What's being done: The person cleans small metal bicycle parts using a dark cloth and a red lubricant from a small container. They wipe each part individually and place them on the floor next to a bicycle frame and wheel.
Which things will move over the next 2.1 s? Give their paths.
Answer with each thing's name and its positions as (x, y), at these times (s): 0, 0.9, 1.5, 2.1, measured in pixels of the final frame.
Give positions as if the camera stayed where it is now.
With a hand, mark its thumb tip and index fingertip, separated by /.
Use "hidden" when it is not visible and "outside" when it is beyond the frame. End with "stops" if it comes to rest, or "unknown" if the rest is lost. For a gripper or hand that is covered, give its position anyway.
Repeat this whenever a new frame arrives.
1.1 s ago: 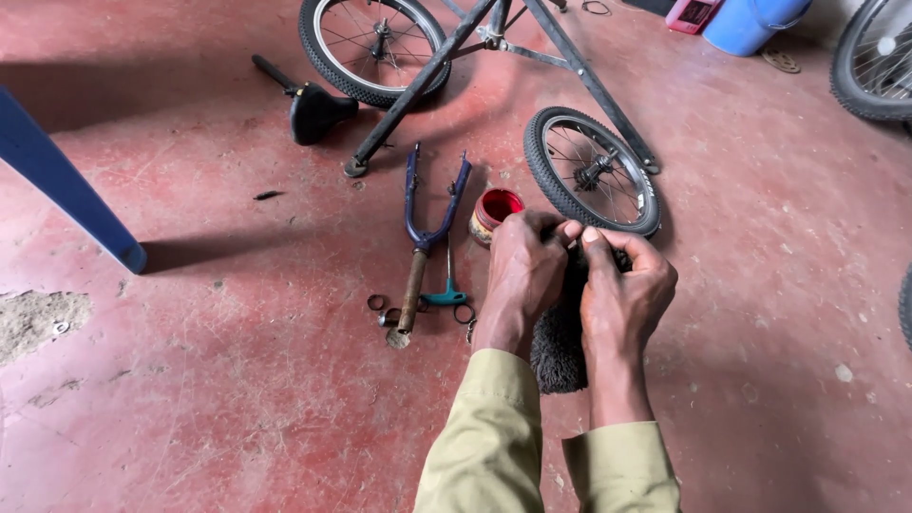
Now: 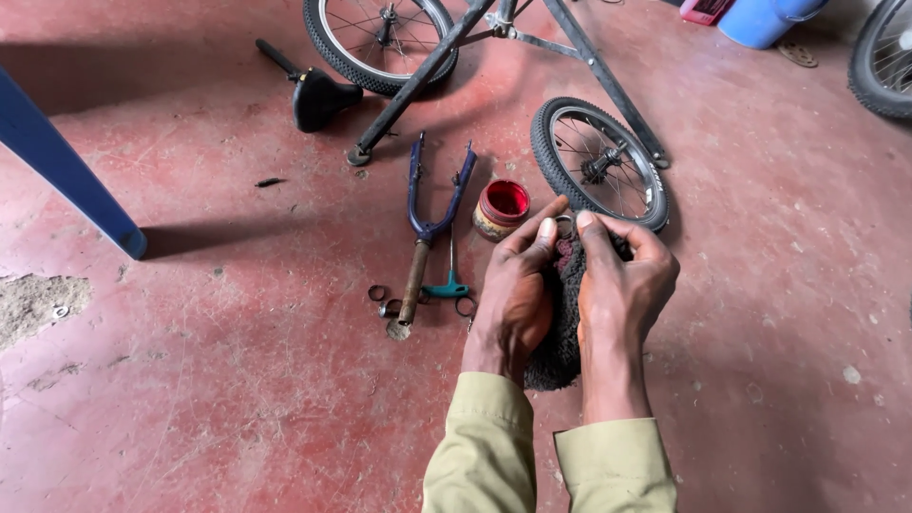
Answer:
dark fluffy cloth: (561, 316) (544, 297) (549, 308) (540, 299)
small metal ring: (563, 225) (540, 218) (538, 211) (536, 204)
left hand: (553, 220)/(561, 200) (524, 206)/(541, 197) (556, 209)/(575, 206) (521, 194)/(532, 201)
right hand: (587, 218)/(596, 213) (547, 230)/(561, 221) (563, 227)/(570, 217) (540, 225)/(554, 220)

